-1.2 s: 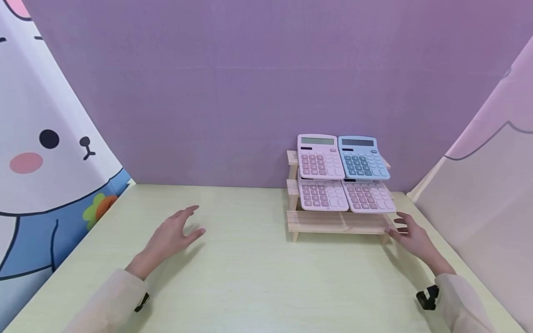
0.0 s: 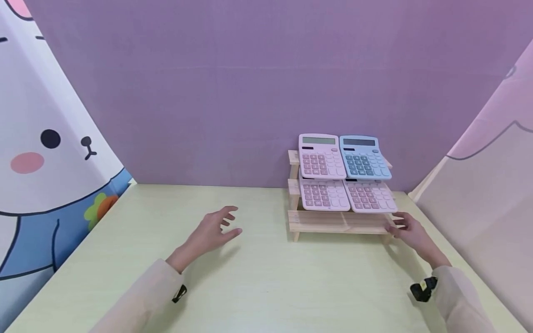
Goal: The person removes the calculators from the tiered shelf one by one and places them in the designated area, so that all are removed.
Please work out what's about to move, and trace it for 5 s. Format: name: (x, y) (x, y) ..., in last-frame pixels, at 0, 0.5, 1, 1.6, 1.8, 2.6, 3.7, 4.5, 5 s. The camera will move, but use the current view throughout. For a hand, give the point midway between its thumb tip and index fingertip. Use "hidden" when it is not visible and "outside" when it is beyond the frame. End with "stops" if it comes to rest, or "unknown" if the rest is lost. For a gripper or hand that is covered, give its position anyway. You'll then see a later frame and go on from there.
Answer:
left hand: (238, 220) (259, 221) (272, 219) (282, 215) (284, 216) (291, 219) stops

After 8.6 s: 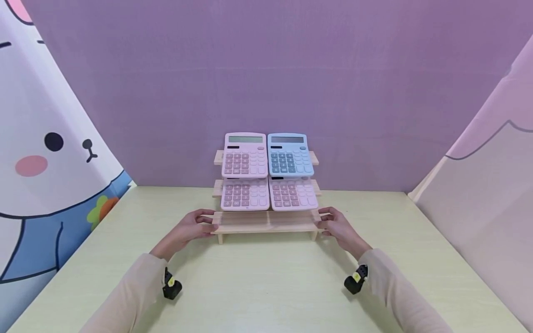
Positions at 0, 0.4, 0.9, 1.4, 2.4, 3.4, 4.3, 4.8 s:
right hand: (315, 218) (316, 218) (319, 218) (326, 207) (326, 179) (311, 170) stops

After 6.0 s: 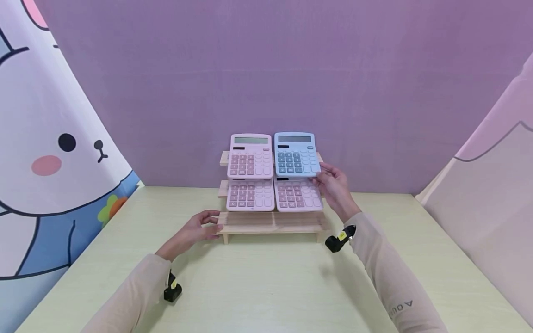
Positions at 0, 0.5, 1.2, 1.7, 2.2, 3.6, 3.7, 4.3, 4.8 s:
blue calculator: (297, 154) (305, 154) (324, 157) (339, 158) (350, 162) (349, 193) (347, 195) (346, 202) (344, 205)
right hand: (317, 169) (325, 168) (344, 172) (360, 173) (370, 178) (368, 207) (368, 209) (366, 214) (364, 217)

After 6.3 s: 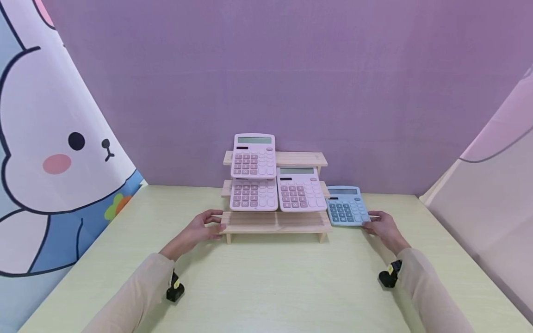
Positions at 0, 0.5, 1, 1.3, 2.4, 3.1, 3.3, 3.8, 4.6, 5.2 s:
right hand: (365, 219) (365, 221) (365, 221) (365, 220) (367, 219) (371, 207) (369, 204) (358, 199) (340, 193) (325, 188)

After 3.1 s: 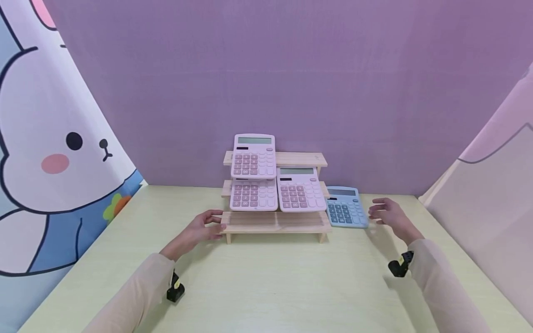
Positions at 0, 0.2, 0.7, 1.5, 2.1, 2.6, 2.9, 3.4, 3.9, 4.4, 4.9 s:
right hand: (371, 207) (368, 204) (357, 199) (340, 193) (325, 188) (304, 185) (294, 183) (282, 178) (278, 172) (273, 170) (273, 170)

